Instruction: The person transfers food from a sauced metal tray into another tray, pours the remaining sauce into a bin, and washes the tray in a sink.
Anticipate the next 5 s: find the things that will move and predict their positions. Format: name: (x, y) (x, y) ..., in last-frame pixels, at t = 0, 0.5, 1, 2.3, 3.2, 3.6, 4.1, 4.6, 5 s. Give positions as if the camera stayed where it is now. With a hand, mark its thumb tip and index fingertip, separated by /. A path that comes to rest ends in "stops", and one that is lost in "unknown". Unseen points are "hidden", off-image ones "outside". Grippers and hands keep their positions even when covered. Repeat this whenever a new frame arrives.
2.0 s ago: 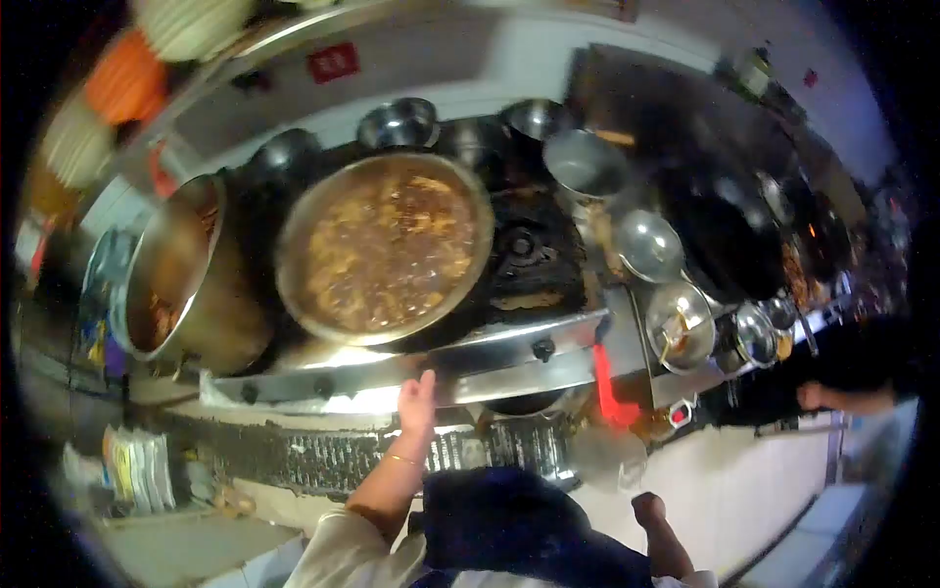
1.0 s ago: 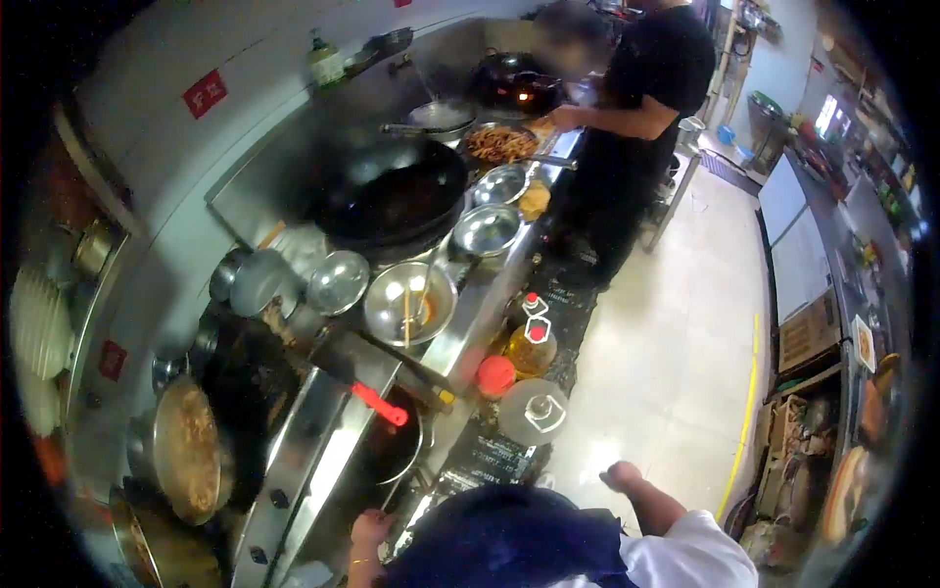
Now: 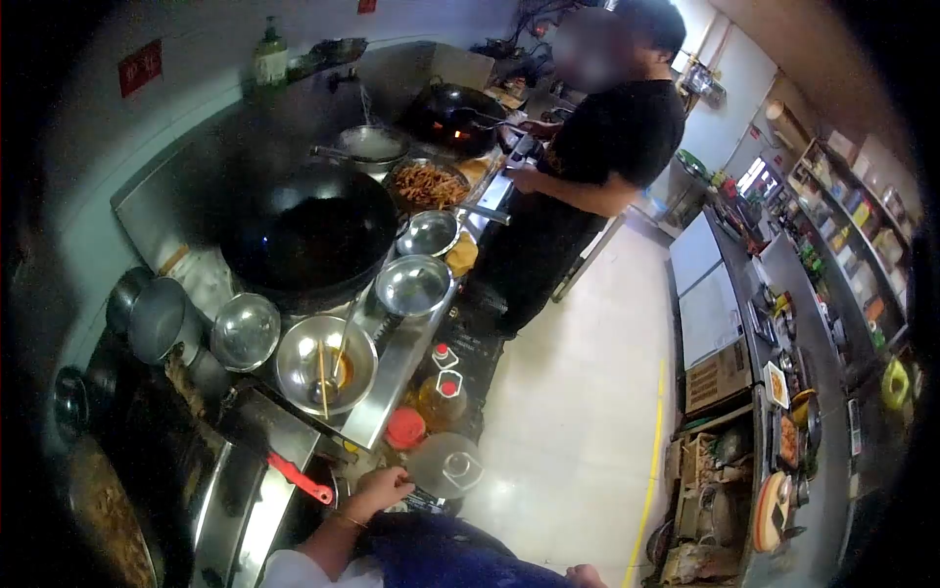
left hand: (415, 488)/(405, 478) (428, 480)/(424, 469) (485, 503)/(479, 490) (585, 520)/(575, 514) (705, 502)/(701, 502) (730, 497)/(727, 497) (729, 454)/(726, 455) (734, 460)/(731, 462) (792, 485)/(788, 492)
right hand: (562, 572)/(564, 573) outside/(548, 587) outside outside (775, 545)/(774, 544) (797, 506)/(794, 505) (796, 501)/(793, 506) (807, 512)/(802, 517) (787, 534)/(782, 537)

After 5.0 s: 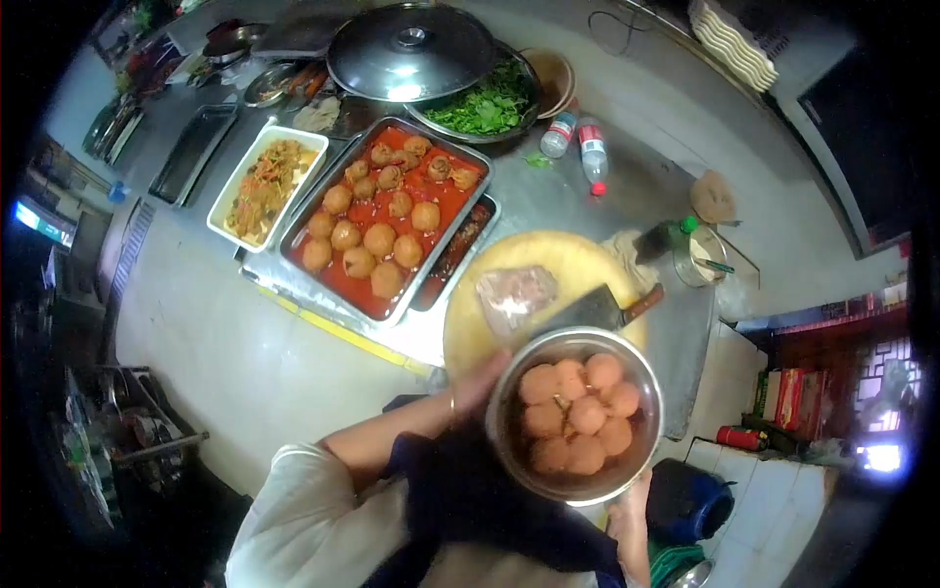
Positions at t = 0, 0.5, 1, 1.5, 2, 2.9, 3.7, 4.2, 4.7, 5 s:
shiny steel mixing bowl: (576, 416) (515, 480) (211, 434) (150, 360) (157, 215) (174, 153) stops
steel bowl of braised meat: (566, 404) (500, 479) (235, 447) (167, 379) (163, 235) (175, 162) (171, 168) hidden hidden hidden
batch of pinkish meatballs: (579, 415) (515, 476) (212, 435) (151, 360) (158, 214) (175, 151) (172, 159) (172, 159) (172, 159) hidden
left hand: (505, 354)/(520, 366) (427, 433)/(437, 436) (188, 446)/(193, 449) (136, 395)/(141, 394) (134, 244)/(140, 244) (157, 149)/(159, 144) (122, 244)/(124, 246) (107, 322)/(109, 325) (94, 309)/(96, 311) (84, 281)/(86, 283)
right hand: (627, 450)/(629, 436) (586, 477)/(585, 465) (231, 415)/(235, 408) (163, 309)/(168, 325) (170, 185)/(185, 182) (165, 184)/(175, 181) (138, 226)/(145, 226) (114, 215)/(117, 201) (114, 181)/(121, 164) (112, 180)/(118, 162)

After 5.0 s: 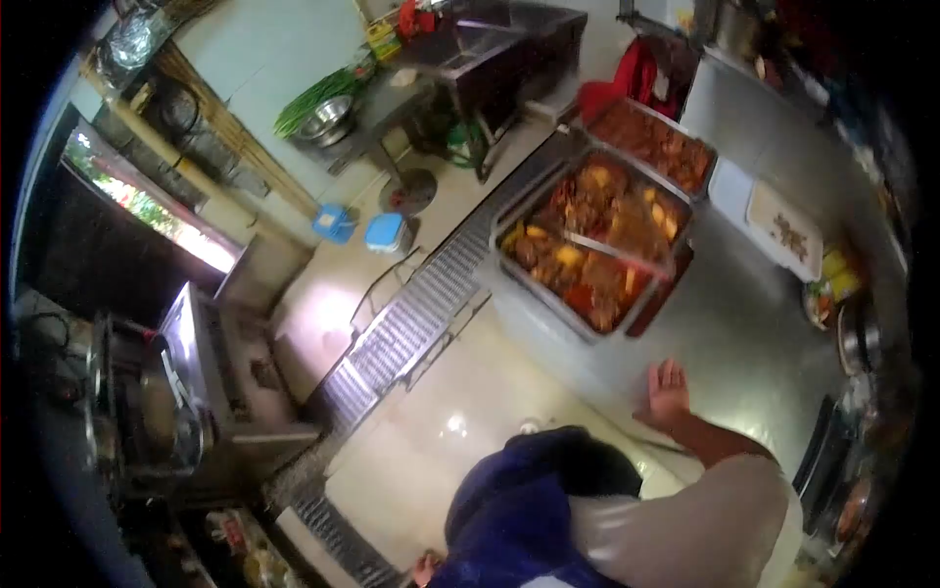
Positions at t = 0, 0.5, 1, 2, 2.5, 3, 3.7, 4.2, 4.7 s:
left hand: (433, 549)/(437, 551) (350, 376)/(354, 381) (355, 213)/(358, 211) (457, 68)/(458, 69) unknown
right hand: (639, 411)/(657, 366) (613, 401)/(650, 370) (475, 399)/(509, 388) (555, 123)/(560, 125) unknown

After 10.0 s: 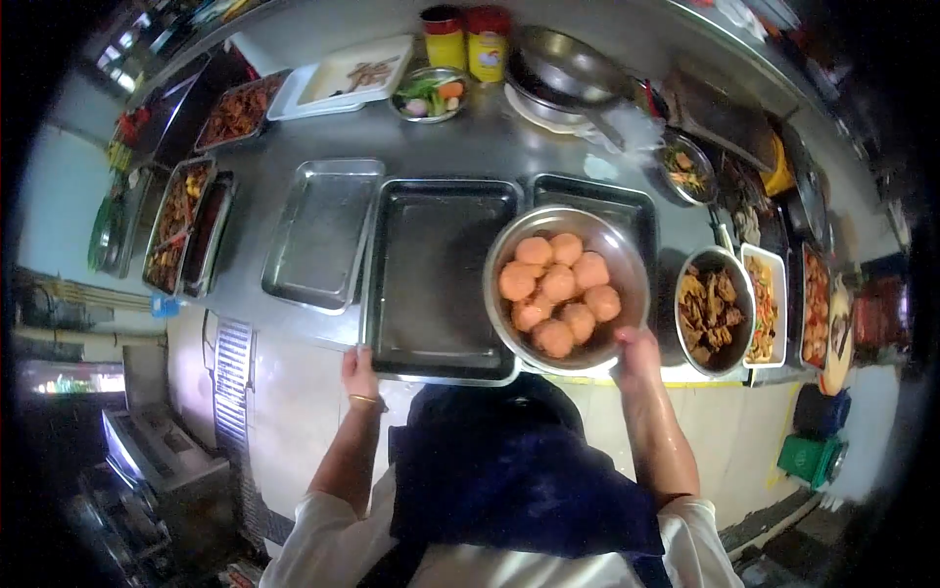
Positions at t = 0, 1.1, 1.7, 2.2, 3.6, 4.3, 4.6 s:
shiny steel mixing bowl: (566, 288) (464, 179) (504, 217) (431, 108) (460, 86) stops
dark rectangular metal tray: (445, 279) (450, 265) stops
batch of pinkish meatballs: (558, 291) (421, 251) stops
left hand: (363, 348)/(356, 343) (368, 336)/(377, 329) (393, 315)/(376, 279) (401, 131)/(409, 129) (449, 296)/(467, 305) (565, 324)/(567, 323) (566, 394)/(568, 395)
right hand: (622, 330)/(622, 316) (503, 200)/(505, 164) (527, 278)/(521, 268) (540, 359)/(540, 349) (809, 369)/(801, 368) (720, 431)/(713, 431) (617, 496)/(618, 493)

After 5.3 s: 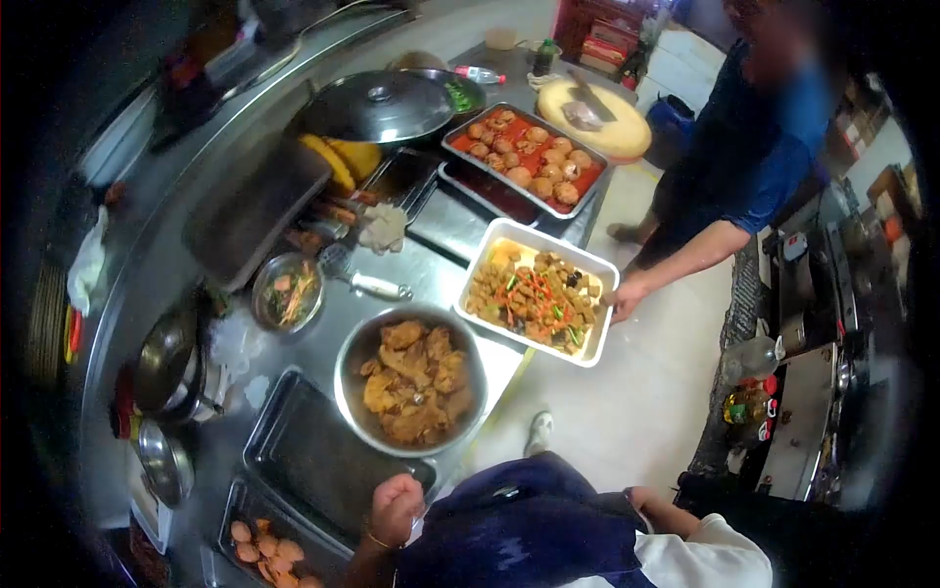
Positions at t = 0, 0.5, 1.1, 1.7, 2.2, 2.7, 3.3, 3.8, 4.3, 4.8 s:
metal tray of meatballs and eggs in red sauce: (526, 159) (526, 159) (526, 159) (528, 161) (541, 250) outside outside (132, 415) hidden hidden
left hand: (419, 493)/(416, 500) (552, 295)/(551, 298) (507, 188)/(491, 187) (498, 192)/(491, 194) (558, 335)/(537, 330) outside outside (119, 480)/(139, 483) unknown
right hand: (620, 501)/(619, 494) (683, 403)/(684, 404) (644, 207)/(642, 207) (567, 128)/(562, 137) (550, 172)/(532, 174) (503, 578)/(461, 553) outside (136, 372)/(134, 381) unknown

